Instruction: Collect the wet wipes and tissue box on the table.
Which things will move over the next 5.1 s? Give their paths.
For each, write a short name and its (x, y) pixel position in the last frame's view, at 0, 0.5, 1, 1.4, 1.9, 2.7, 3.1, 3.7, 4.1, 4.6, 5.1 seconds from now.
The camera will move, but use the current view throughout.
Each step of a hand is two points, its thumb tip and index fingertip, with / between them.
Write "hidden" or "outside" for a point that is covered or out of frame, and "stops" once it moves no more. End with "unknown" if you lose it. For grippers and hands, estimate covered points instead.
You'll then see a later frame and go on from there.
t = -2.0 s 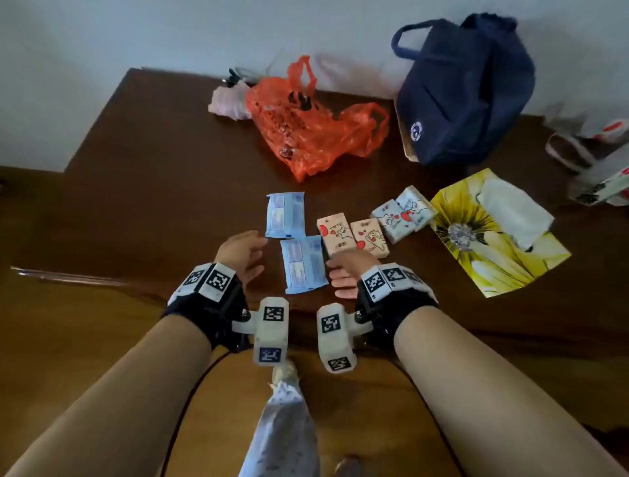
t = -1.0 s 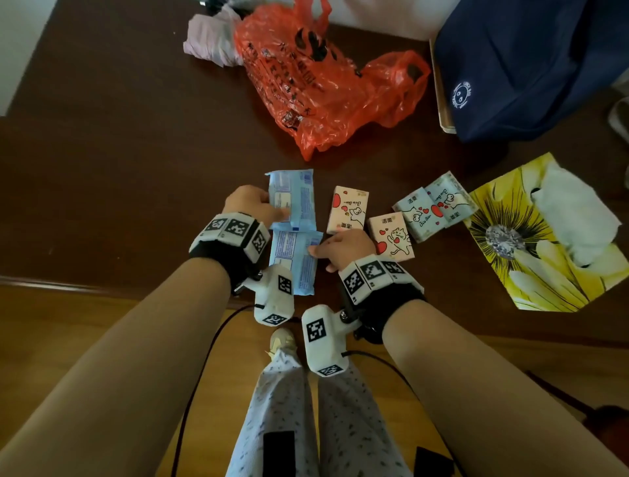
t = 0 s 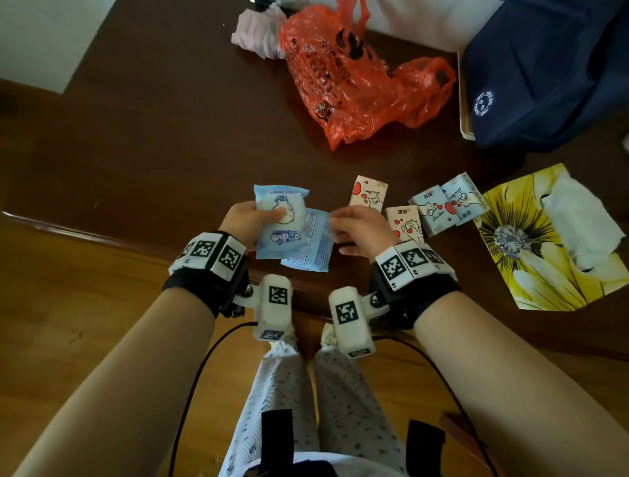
blue wet wipes pack: (281, 221) (285, 230) (327, 204) (314, 206) (340, 194) (331, 195) (336, 190) (339, 191) (337, 195) (345, 187) (354, 211)
blue wet wipes pack: (313, 241) (321, 240) (329, 206) hidden hidden hidden hidden hidden hidden hidden hidden
pink pocket tissue pack: (369, 195) (369, 195) (369, 195) (369, 195) (369, 195) (366, 213) (373, 211) hidden hidden hidden hidden
pink pocket tissue pack: (405, 225) (405, 225) (405, 225) (405, 225) (403, 223) (374, 187) (380, 186) (386, 189) (383, 190) (386, 190) hidden
light blue pocket tissue pack: (433, 209) (433, 209) (433, 209) (433, 209) (433, 209) (433, 209) (424, 209) (399, 208) (399, 208) (388, 223) hidden
light blue pocket tissue pack: (464, 198) (464, 198) (464, 198) (464, 198) (464, 198) (464, 198) (464, 198) (456, 186) (442, 207) (403, 206) (395, 228)
left hand: (286, 214)/(287, 213) (289, 220)/(291, 218) (322, 168)/(346, 189) (325, 199)/(323, 192) (352, 186)/(350, 176) (342, 185)/(346, 180) (348, 180)/(350, 176) (351, 181)/(353, 178) (348, 185)/(350, 183) (357, 176)/(360, 173) (365, 202)/(370, 199)
right hand: (329, 221)/(327, 217) (319, 241)/(321, 238) (321, 202)/(338, 194) (365, 196)/(360, 179) (388, 240)/(412, 200) (356, 194)/(383, 180) (423, 217)/(436, 195) (450, 191)/(465, 164) (437, 213)/(465, 175) (398, 199)/(406, 193) (384, 211)/(386, 216)

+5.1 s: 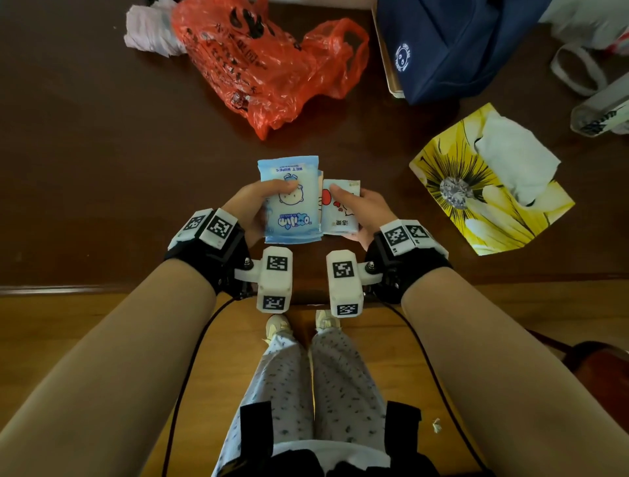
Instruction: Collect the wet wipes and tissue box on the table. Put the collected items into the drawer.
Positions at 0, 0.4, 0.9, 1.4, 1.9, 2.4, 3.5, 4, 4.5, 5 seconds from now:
blue wet wipes pack: (291, 199) (312, 235) (372, 364) (321, 343) (304, 318) (302, 338) (302, 325) (307, 321) (291, 329) (288, 334)
pink pocket tissue pack: hidden hidden hidden hidden hidden hidden hidden (290, 331) (273, 337) (273, 334)
pink pocket tissue pack: hidden hidden hidden hidden hidden hidden hidden (289, 321) (267, 323) (268, 320)
light blue pocket tissue pack: (341, 206) (362, 234) (413, 350) (359, 332) (326, 315) (324, 350) hidden (320, 353) stops
wooden drawer: hidden hidden hidden (339, 321) (330, 311) (330, 325) (333, 316) stops
left hand: (298, 188)/(305, 182) (320, 215)/(331, 210) (361, 336)/(372, 332) (321, 327)/(324, 322) (304, 308)/(311, 299) (304, 324)/(309, 323) (302, 310)/(306, 312) (291, 310)/(293, 307) (268, 318)/(269, 314) (269, 316)/(270, 310)
right hand: (324, 192)/(328, 196) (342, 212)/(345, 211) (386, 329)/(379, 312) (345, 315)/(346, 312) (320, 296)/(320, 297) (313, 327)/(316, 331) (306, 295)/(307, 303) (308, 310)/(305, 309) (291, 324)/(297, 319) (290, 324)/(294, 324)

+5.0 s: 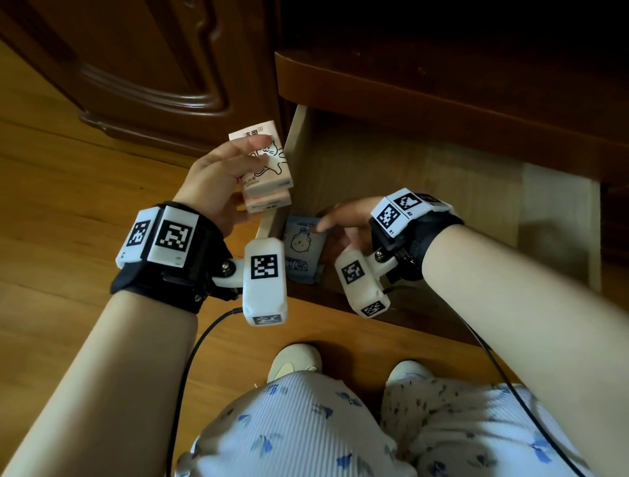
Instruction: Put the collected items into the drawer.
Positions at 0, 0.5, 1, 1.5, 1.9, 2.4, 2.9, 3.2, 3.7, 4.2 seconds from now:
pink pocket tissue pack: (267, 201) (269, 197) (336, 207) hidden hidden hidden hidden hidden hidden hidden
pink pocket tissue pack: (261, 157) (263, 154) (354, 170) (347, 243) (341, 263) stops
light blue pocket tissue pack: (440, 251) (440, 251) (440, 251) (440, 251) (440, 251) (440, 251) (423, 260) (396, 287) (389, 284) (389, 285)
left hand: (270, 156)/(275, 138) (271, 158)/(277, 134) (364, 186)/(322, 120) (283, 190)/(274, 142) (274, 197)/(280, 144) (276, 196)/(285, 142) (277, 195)/(286, 143) (278, 194)/(285, 141) (279, 196)/(289, 143) (282, 195)/(291, 144)
right hand: (313, 235)/(319, 244) (311, 233)/(325, 230) (340, 168)/(335, 160) (347, 242)/(355, 239) (345, 256)/(352, 257) (421, 188)/(424, 175) (404, 235)/(410, 225) (383, 256)/(383, 247) (387, 259)/(383, 253) (357, 237)/(370, 250)

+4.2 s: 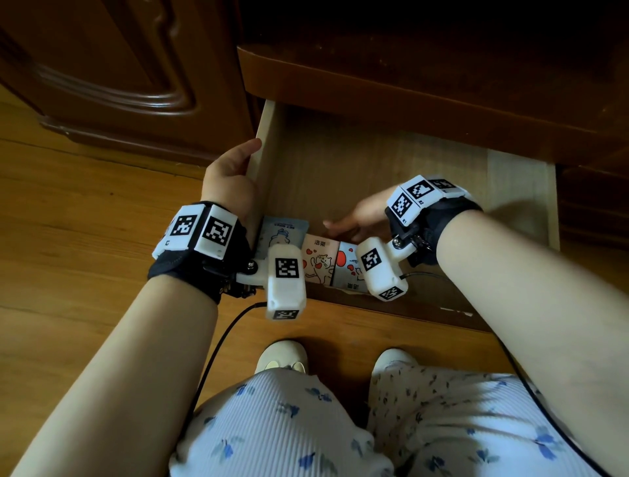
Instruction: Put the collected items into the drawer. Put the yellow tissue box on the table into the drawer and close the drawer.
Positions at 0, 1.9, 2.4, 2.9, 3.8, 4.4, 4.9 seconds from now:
pink pocket tissue pack: (318, 260) (301, 241) (312, 250) (323, 260) stops
left hand: (249, 190)/(255, 139) (322, 203)/(323, 200) unknown
right hand: (327, 229)/(342, 242) (343, 246)/(325, 236) unknown

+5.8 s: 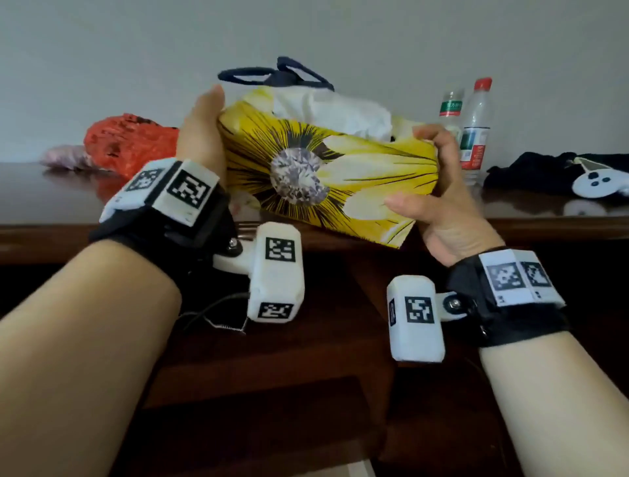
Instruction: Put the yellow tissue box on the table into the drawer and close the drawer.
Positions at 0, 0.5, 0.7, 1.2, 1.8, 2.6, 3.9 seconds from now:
yellow floral tissue box: (327, 169) (324, 378) (324, 456) outside outside outside hidden
left hand: (234, 95)/(267, 121) (213, 407)/(219, 361) outside/(228, 417) outside outside outside outside
right hand: (384, 204)/(414, 133) (411, 421)/(377, 380) (376, 464)/(369, 450) outside outside outside outside

